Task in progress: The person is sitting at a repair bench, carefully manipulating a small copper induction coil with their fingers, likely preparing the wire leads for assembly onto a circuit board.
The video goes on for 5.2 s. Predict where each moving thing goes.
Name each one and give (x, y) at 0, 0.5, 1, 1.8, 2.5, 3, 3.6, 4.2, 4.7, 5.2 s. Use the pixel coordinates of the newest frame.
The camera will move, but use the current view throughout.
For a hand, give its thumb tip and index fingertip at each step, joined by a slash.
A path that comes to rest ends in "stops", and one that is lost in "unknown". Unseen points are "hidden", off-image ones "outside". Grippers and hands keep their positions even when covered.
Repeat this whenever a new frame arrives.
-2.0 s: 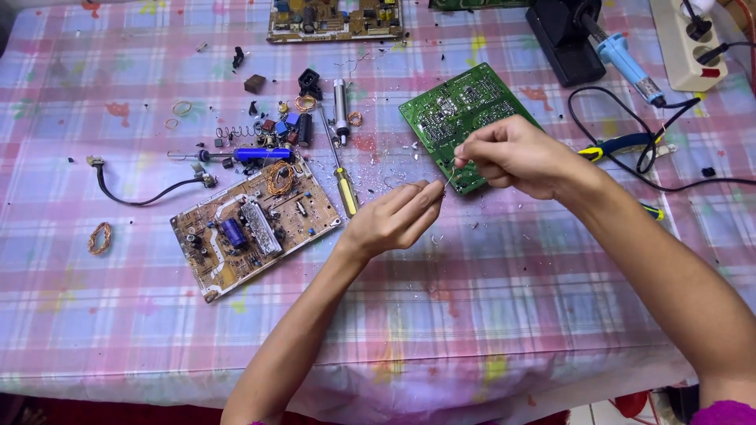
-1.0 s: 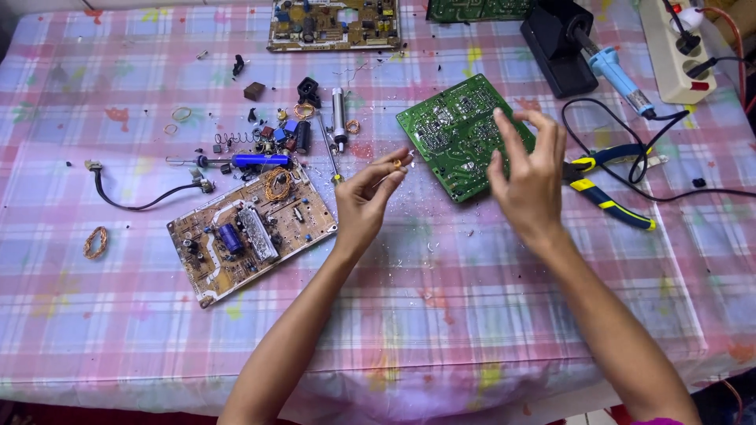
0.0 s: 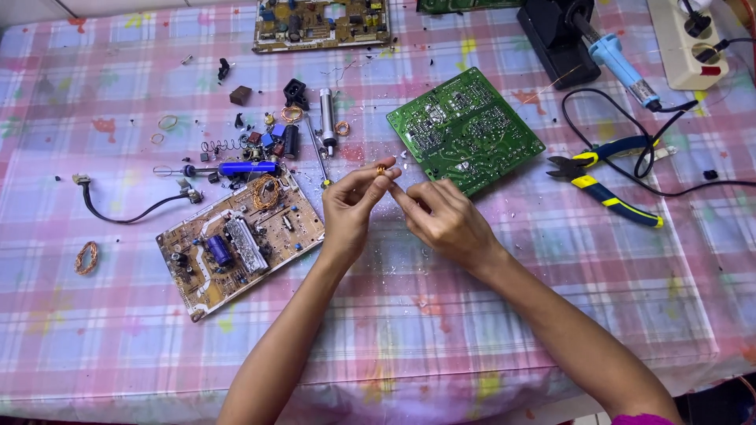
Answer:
small copper wire coil: (382, 170) (397, 182) (409, 190) (411, 195) (419, 196) (413, 193) (405, 194) (364, 165) (397, 179) (414, 196)
left hand: (389, 178)/(392, 173) (403, 191)/(403, 188) (415, 198)/(416, 195) (418, 204)/(420, 194) (423, 203)/(429, 199) (418, 201)/(422, 201) (411, 203)/(421, 204) (376, 172)/(384, 165) (405, 185)/(407, 180) (418, 205)/(421, 200)
right hand: (405, 202)/(396, 193) (418, 197)/(413, 196) (421, 191)/(417, 189) (409, 205)/(406, 181) (412, 203)/(408, 186) (433, 185)/(432, 182) (415, 190)/(411, 204) (395, 211)/(391, 192) (411, 201)/(406, 197) (423, 192)/(419, 190)

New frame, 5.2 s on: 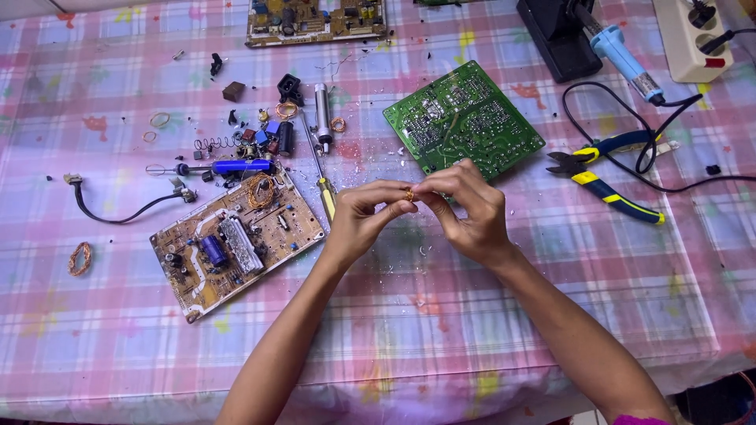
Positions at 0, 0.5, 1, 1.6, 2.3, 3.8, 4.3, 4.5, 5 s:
small copper wire coil: (410, 195) (416, 196) (418, 203) (398, 188) (389, 177) (410, 199) (418, 196) (417, 198) (404, 186)
left hand: (414, 204)/(418, 199) (419, 205)/(425, 203) (419, 212)/(426, 210) (403, 196)/(415, 201) (395, 185)/(402, 180) (413, 206)/(420, 209) (419, 196)/(426, 195) (417, 197)/(426, 197) (401, 184)/(413, 185)
right hand: (419, 191)/(415, 189) (422, 182)/(423, 179) (421, 186)/(421, 187) (415, 192)/(412, 186) (406, 192)/(399, 190) (414, 191)/(409, 189) (420, 184)/(419, 185) (418, 188)/(416, 189) (422, 177)/(421, 169)

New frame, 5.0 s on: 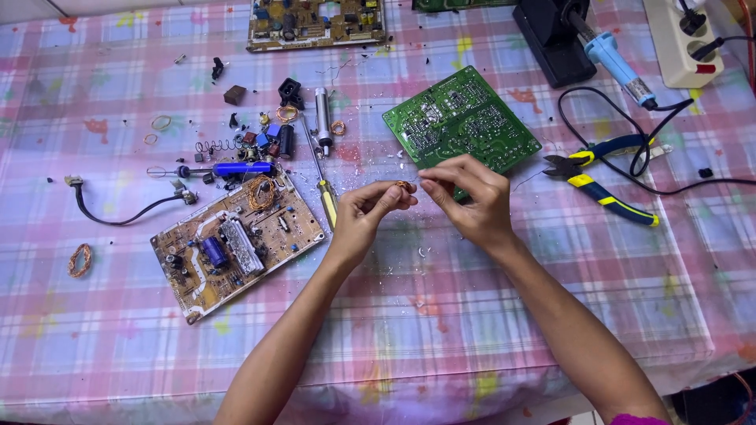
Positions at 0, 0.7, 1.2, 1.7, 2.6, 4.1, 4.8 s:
small copper wire coil: (404, 188) (396, 181) (414, 201) (402, 191) (408, 192) (410, 197) (412, 198)
left hand: (401, 186)/(413, 187) (391, 182)/(403, 186) (411, 203)/(413, 207) (392, 190)/(399, 194) (407, 195)/(414, 202) (408, 203)/(418, 201) (416, 206)/(416, 207)
right hand: (422, 179)/(421, 171) (420, 185)/(415, 182) (429, 186)/(428, 192) (444, 180)/(447, 192) (424, 182)/(418, 180) (417, 191)/(413, 189) (419, 194)/(414, 189)

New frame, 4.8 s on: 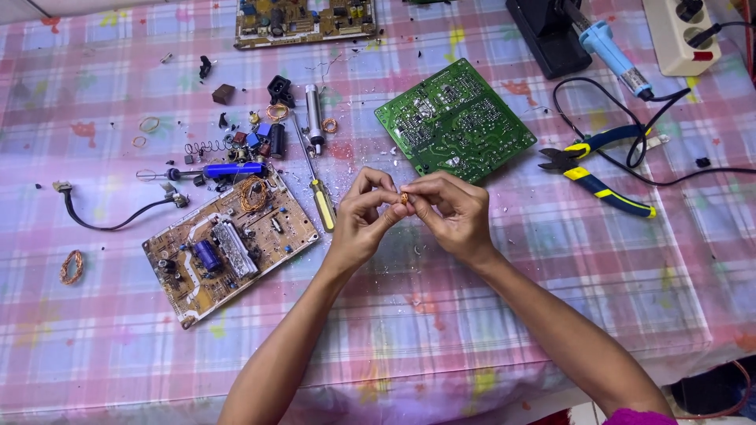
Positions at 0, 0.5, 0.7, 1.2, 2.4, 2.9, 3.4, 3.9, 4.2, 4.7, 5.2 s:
small copper wire coil: (404, 198) (394, 186) (393, 179) (382, 174) (402, 190) (410, 208) (395, 188) (376, 175) (366, 164) (389, 180) (402, 185)
left hand: (409, 206)/(408, 207) (395, 192)/(404, 198) (388, 186)/(399, 192) (379, 180)/(389, 185) (405, 200)/(410, 199) (407, 214)/(414, 212) (398, 197)/(410, 205) (372, 184)/(383, 186) (365, 176)/(374, 172) (390, 188)/(397, 184) (403, 198)/(408, 194)
right hand: (411, 194)/(406, 190) (406, 183)/(397, 176) (408, 180)/(404, 167) (412, 187)/(398, 181) (413, 190)/(408, 191) (415, 200)/(410, 196) (407, 187)/(404, 180) (437, 164)/(425, 157) (411, 190)/(401, 187) (409, 195)/(405, 197) (413, 186)/(411, 186)

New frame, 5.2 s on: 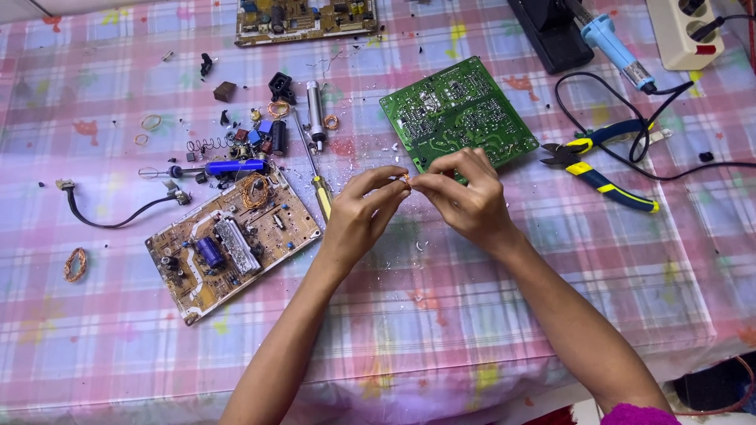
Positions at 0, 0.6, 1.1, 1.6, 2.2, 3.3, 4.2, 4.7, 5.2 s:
small copper wire coil: (405, 179) (411, 195) (379, 174) (393, 182) (387, 171) (382, 169) (382, 168) (394, 174) (404, 189)
left hand: (406, 192)/(411, 188) (412, 205)/(419, 203) (375, 186)/(388, 188) (391, 194)/(401, 198) (392, 185)/(401, 185) (379, 175)/(390, 174) (379, 177)/(392, 176) (399, 186)/(408, 179) (400, 196)/(409, 193)
right hand: (416, 180)/(414, 180) (417, 182)/(415, 178) (439, 173)/(419, 157) (435, 167)/(427, 165) (412, 182)/(404, 184) (415, 188)/(404, 184) (408, 193)/(396, 191) (407, 196)/(398, 197) (415, 189)/(412, 186)

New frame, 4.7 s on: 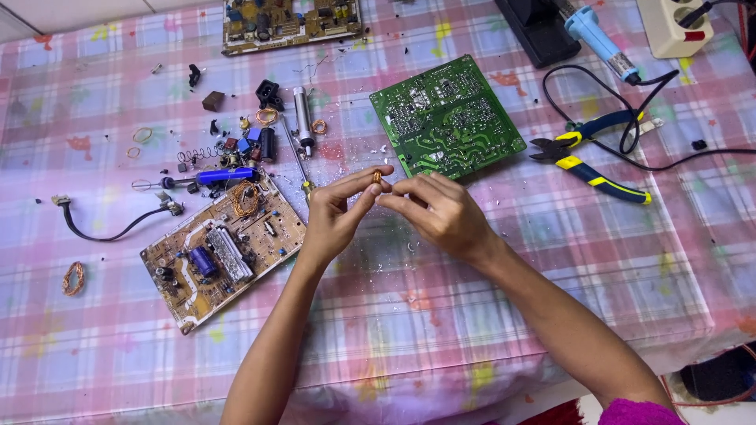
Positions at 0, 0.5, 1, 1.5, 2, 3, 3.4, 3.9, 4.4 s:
small copper wire coil: (377, 177) (388, 191) (389, 197) (393, 191) (368, 178) (373, 181) (364, 172) (380, 177) (384, 183)
left hand: (383, 188)/(392, 181) (386, 198)/(394, 195) (387, 199)/(392, 208) (390, 194)/(403, 207) (361, 186)/(372, 193) (369, 183)/(382, 198) (363, 178)/(374, 191) (383, 187)/(385, 183) (387, 192)/(383, 190)
right hand: (390, 199)/(381, 200) (398, 191)/(395, 189) (392, 190)/(385, 189) (397, 183)/(395, 183) (403, 176)/(395, 173) (393, 185)/(384, 186) (387, 195)/(377, 191) (394, 193)/(388, 190) (394, 192)/(391, 191)

